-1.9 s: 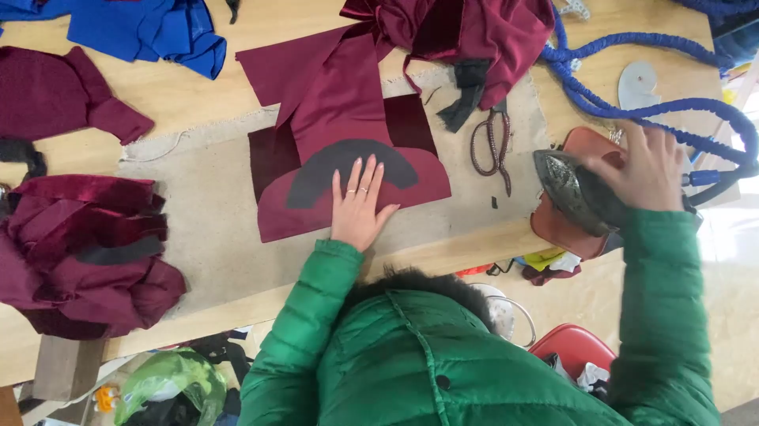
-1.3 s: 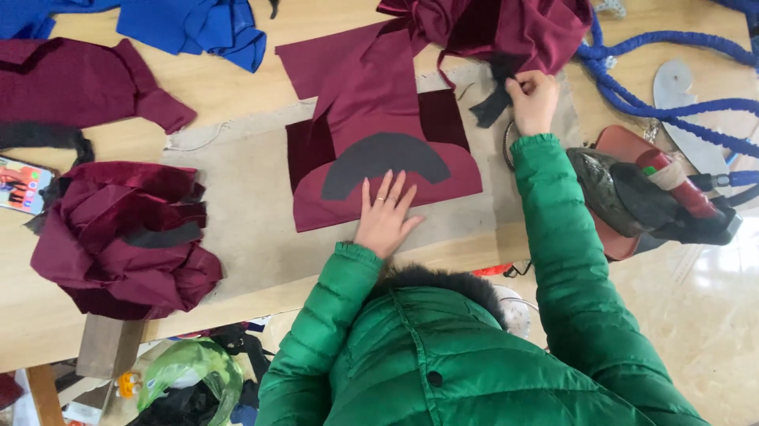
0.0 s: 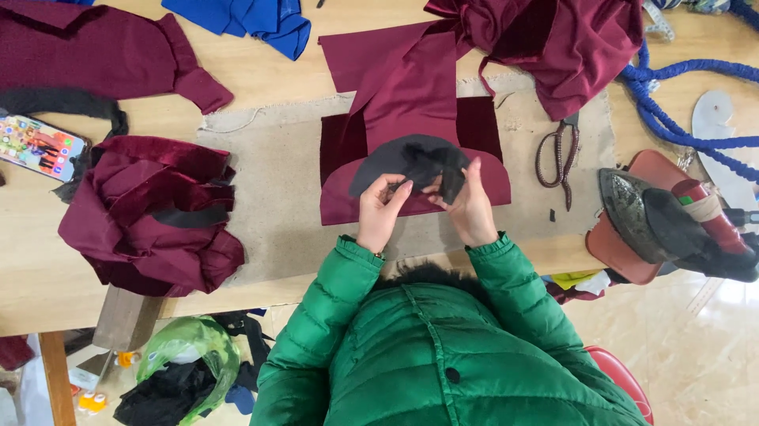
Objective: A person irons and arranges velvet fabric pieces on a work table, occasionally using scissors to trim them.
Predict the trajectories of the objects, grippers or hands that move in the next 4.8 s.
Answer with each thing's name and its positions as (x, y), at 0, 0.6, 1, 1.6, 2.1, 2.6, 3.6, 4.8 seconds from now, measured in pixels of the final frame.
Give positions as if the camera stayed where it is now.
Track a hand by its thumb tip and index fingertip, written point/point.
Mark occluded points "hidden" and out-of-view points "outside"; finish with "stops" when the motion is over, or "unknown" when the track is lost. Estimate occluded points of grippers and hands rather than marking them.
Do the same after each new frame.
burgundy velvet piece with black curved interfacing: (410, 142) (410, 142) (410, 142) (410, 142) (410, 142) (412, 149) (410, 146) (417, 169)
black interfacing strip: (419, 166) (347, 164) (318, 155) (260, 163) stops
black interfacing strip: (448, 166) (475, 159) (484, 160) (501, 161) (628, 77) (594, 115) stops
left hand: (410, 187)/(408, 181) (321, 166)/(318, 164) (295, 164)/(290, 164) (232, 169)/(222, 175) (311, 178)/(304, 171) (334, 188)/(324, 179) (334, 182)/(331, 188) (419, 213)/(424, 202)
right hand: (480, 158)/(436, 169) (518, 147)/(502, 154) (510, 159)/(517, 160) (552, 155)/(555, 141) (575, 101)/(579, 102) (507, 134)/(501, 124) (460, 50)/(465, 52) (464, 124)/(461, 113)

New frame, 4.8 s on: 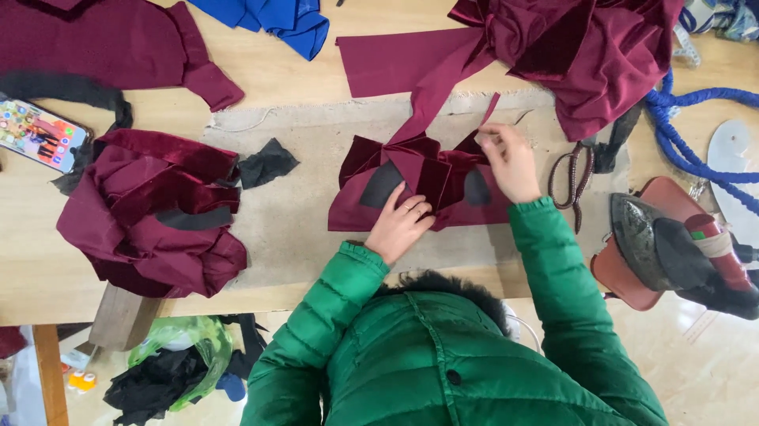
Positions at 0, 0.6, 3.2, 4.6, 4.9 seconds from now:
burgundy velvet piece with black curved interfacing: (427, 180) (434, 188) (471, 185) (449, 156) (449, 155)
left hand: (427, 226)/(432, 215) (420, 271)/(408, 266) (358, 202)/(388, 197) (362, 204)/(352, 178) (361, 205)/(353, 178)
right hand: (481, 140)/(478, 129) (517, 107)/(521, 110) (584, 313)/(595, 312) (511, 213)/(520, 205) (520, 217)/(531, 211)

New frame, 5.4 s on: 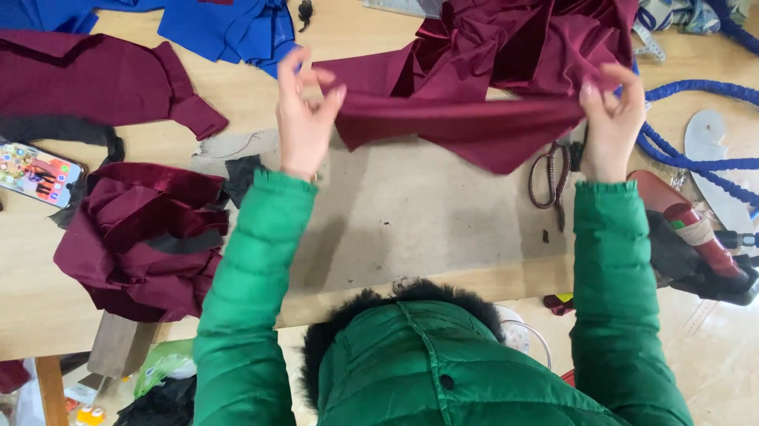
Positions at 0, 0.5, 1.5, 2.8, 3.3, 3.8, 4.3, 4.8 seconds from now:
burgundy velvet piece with black curved interfacing: (457, 118) (443, 84) (418, 166) (420, 162) (416, 160) (409, 162) (417, 162) (417, 164)
left hand: (338, 90)/(309, 51) (312, 91)/(298, 62) (373, 230)/(364, 215) (345, 163)/(337, 154) (414, 232)/(410, 195) (401, 231)/(380, 191) (385, 229)/(349, 194) (398, 231)/(378, 195)
right hand: (584, 86)/(602, 70) (575, 115)/(571, 107) (518, 205)/(513, 195) (496, 158)/(500, 146) (416, 194)/(413, 171) (417, 180)/(418, 146) (466, 230)/(492, 199) (529, 183)/(563, 159)

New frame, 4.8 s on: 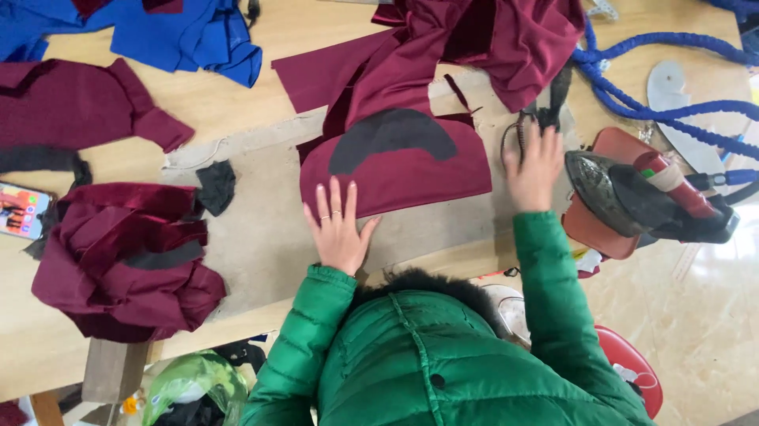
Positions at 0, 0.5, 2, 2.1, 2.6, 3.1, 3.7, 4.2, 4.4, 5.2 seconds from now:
black interfacing strip: (555, 97) (553, 97) (363, 199) (363, 198) (366, 198) (363, 195) stops
left hand: (379, 218)/(353, 184) (360, 221)/(330, 192) (331, 205)/(326, 199) (327, 203)/(322, 197) (332, 206)/(316, 188) (326, 201)/(305, 171) (346, 209)/(330, 184) (390, 237)/(374, 200) (383, 234)/(370, 199) (375, 238)/(362, 199)
right hand: (502, 154)/(531, 126) (542, 120)/(547, 125) (401, 183)/(401, 181) (401, 182)/(403, 180) (417, 181)/(417, 179) (411, 179)/(412, 168) (487, 175)/(488, 166) (404, 216)/(398, 193) (387, 228)/(379, 200) (400, 223)/(393, 195)

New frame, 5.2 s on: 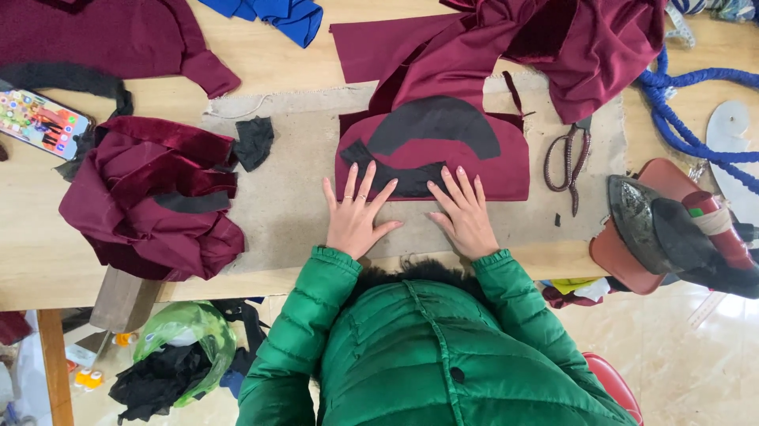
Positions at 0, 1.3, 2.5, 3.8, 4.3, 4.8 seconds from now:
black interfacing strip: (253, 142) (256, 139) (502, 197) (497, 172) (499, 175) (483, 162)
left hand: (401, 223)/(397, 182) (268, 154)/(248, 138) (490, 212)/(486, 187) (460, 184)/(459, 148) (447, 176)/(439, 155) (339, 173)/(329, 167)
right hand: (429, 214)/(428, 184) (443, 214)/(442, 182) (487, 202)/(487, 190) (517, 154)/(540, 128) (548, 151)/(549, 137) (508, 132)/(510, 120)

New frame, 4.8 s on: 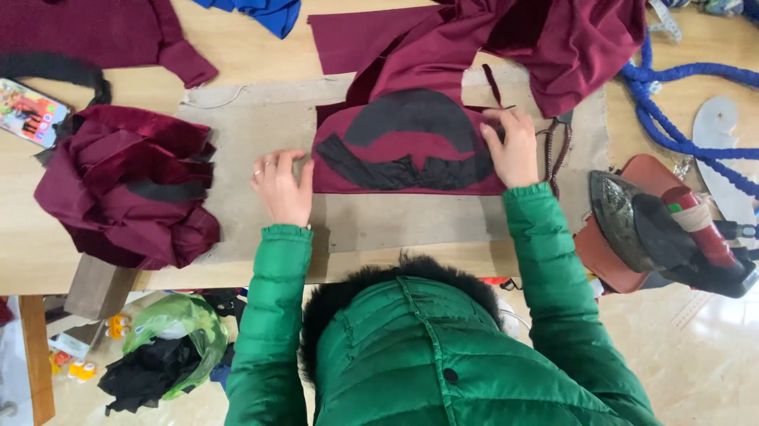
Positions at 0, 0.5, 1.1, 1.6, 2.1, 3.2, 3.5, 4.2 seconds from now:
burgundy velvet piece with black curved interfacing: (410, 130) (406, 122) (409, 86) (396, 72) (408, 81) (403, 141) (399, 143) (368, 154)
black interfacing strip: (458, 172) (458, 172) (458, 172) (458, 172) (458, 172) (458, 172) (458, 172) (387, 216)
black interfacing strip: (362, 170) (362, 170) (362, 170) (362, 170) (362, 170) (354, 177) (396, 162) (536, 82)
left hand: (313, 164)/(302, 158) (324, 134)/(317, 131) (322, 96)/(316, 99) (328, 104)/(317, 86) (324, 135)/(312, 115) (322, 182)/(315, 166) (322, 183)/(316, 164) (281, 165)/(278, 149)
right hand: (482, 125)/(485, 113) (449, 60)/(458, 59) outside (389, 95)/(388, 76) (495, 115)/(511, 108) (399, 190)/(406, 164) (441, 167)/(442, 159) (389, 215)/(385, 188)

